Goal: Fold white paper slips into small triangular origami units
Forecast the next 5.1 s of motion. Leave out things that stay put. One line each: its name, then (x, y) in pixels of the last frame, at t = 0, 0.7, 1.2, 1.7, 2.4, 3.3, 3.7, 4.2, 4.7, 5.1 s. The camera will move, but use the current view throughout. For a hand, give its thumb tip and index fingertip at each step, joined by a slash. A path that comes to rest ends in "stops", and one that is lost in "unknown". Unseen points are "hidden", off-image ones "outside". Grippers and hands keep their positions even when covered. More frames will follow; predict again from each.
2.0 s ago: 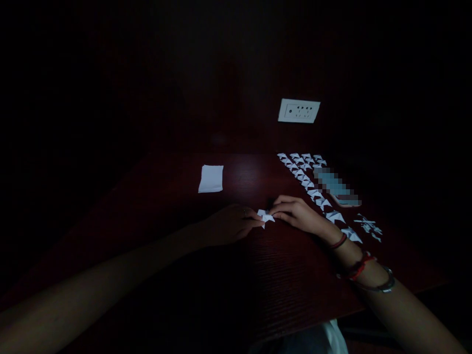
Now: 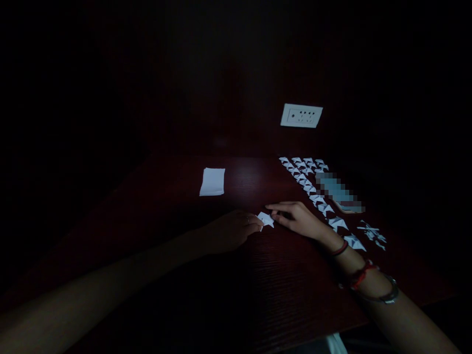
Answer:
left hand: (254, 234)/(265, 231) (249, 234)/(263, 232) (247, 232)/(264, 231) (248, 234)/(262, 230) (247, 233)/(266, 226) (250, 234)/(269, 227) (250, 233)/(270, 227) (246, 225)/(265, 214) (240, 212)/(250, 206) (241, 213)/(250, 208)
right hand: (276, 216)/(264, 208) (266, 216)/(260, 210) (271, 219)/(264, 221) (275, 224)/(269, 227) (277, 226)/(268, 229) (280, 229)/(272, 230) (282, 225)/(268, 222) (273, 229)/(264, 222) (265, 222)/(262, 214) (273, 212)/(264, 208)

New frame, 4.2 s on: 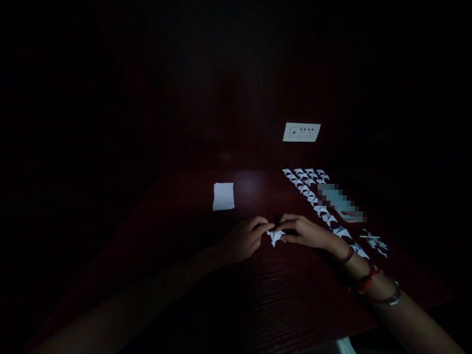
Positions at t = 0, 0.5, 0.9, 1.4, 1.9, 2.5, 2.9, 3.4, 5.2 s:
white folded origami piece: (275, 236) (275, 226) (273, 227) (277, 220) (281, 223) (335, 180) (341, 186) (336, 181) (329, 183)
left hand: (259, 237)/(275, 226) (252, 224)/(260, 218) (252, 225)/(261, 220) (252, 226)/(261, 221) (253, 225)/(261, 221) (296, 180)/(302, 174) (304, 176)/(309, 171) (304, 177)/(311, 175) (303, 177)/(310, 177)
right hand: (283, 239)/(274, 233) (276, 233)/(272, 225) (282, 224)/(273, 220) (283, 226)/(274, 209) (286, 228)/(283, 221) (338, 181)/(337, 179) (346, 186)/(345, 184) (337, 182)/(337, 180) unknown

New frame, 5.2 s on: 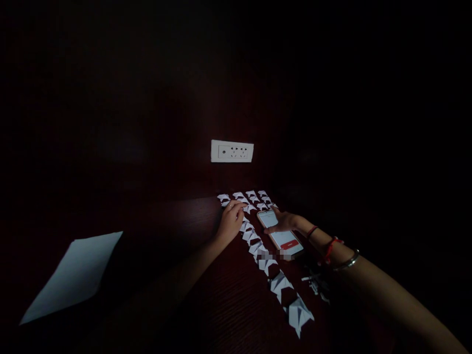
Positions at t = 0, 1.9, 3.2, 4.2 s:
white paper slip: hidden hidden (50, 289) outside

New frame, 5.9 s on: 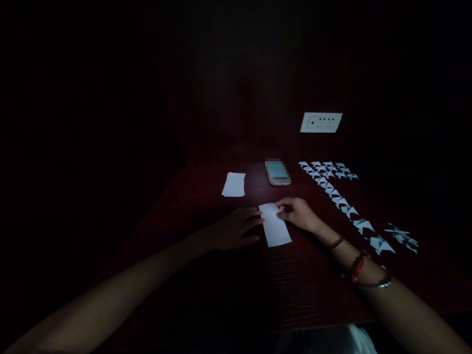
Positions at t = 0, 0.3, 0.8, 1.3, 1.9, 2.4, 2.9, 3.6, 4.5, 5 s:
white paper slip: (274, 224) (275, 226) (275, 228) (274, 230) (274, 230) (275, 230) (276, 230) (259, 237) (265, 237) (268, 209)
left hand: (258, 240)/(267, 221) (258, 238)/(266, 220) (258, 236)/(263, 218) (254, 226)/(259, 219) (253, 226)/(259, 218) (252, 225)/(261, 216) (252, 224)/(261, 217) (254, 228)/(263, 217) (255, 227)/(263, 219) (260, 234)/(259, 225)
right hand: (278, 215)/(272, 209) (278, 218)/(266, 214) (278, 221)/(264, 216) (274, 223)/(262, 219) (273, 224)/(263, 220) (283, 218)/(262, 216) (273, 213)/(261, 214) (278, 218)/(262, 217) (293, 233)/(277, 244) (279, 219)/(277, 204)

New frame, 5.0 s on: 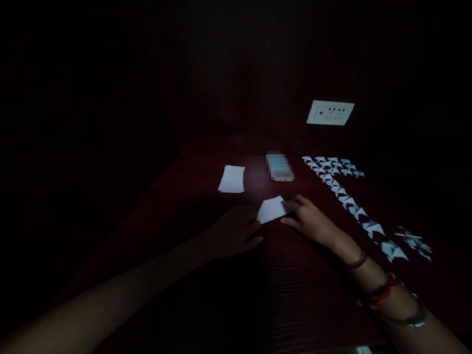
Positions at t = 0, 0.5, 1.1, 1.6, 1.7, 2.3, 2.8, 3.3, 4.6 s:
white paper slip: (271, 209) (276, 223) (269, 228) (268, 229) (269, 230) (268, 229) (268, 228) (267, 229) (271, 228)
left hand: (262, 239)/(261, 227) (260, 250)/(272, 240) (257, 237)/(268, 230) (257, 237)/(265, 229) (258, 237)/(266, 230) (257, 235)/(265, 230) (257, 234)/(266, 230) (258, 235)/(269, 223) (259, 234)/(271, 223)
right hand: (283, 221)/(281, 203) (285, 216)/(278, 211) (285, 225)/(272, 219) (286, 227)/(272, 225) (286, 228)/(272, 225) (288, 227)/(275, 229) (290, 228)/(275, 231) (293, 228)/(275, 231) (306, 222)/(295, 230)

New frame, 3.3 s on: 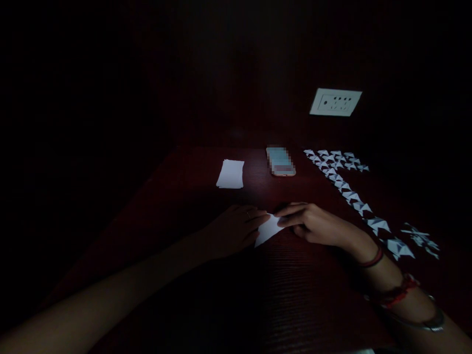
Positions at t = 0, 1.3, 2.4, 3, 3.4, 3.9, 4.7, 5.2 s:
white paper slip: (268, 227) (273, 226) (266, 232) (270, 221) (270, 222) (278, 225) (283, 224) (277, 227)
left hand: (259, 233)/(270, 221) (260, 233)/(272, 221) (260, 221)/(264, 219) (256, 221)/(260, 222) (263, 230)/(264, 231) (275, 258)/(287, 245) (271, 249)/(278, 244) (266, 235)/(270, 231)
right hand: (296, 226)/(277, 229) (310, 219)/(298, 227) (278, 221)/(275, 222) (289, 220)/(288, 223) (284, 213)/(282, 211) (286, 217)/(283, 200) (283, 218)/(278, 212) (291, 223)/(283, 227)

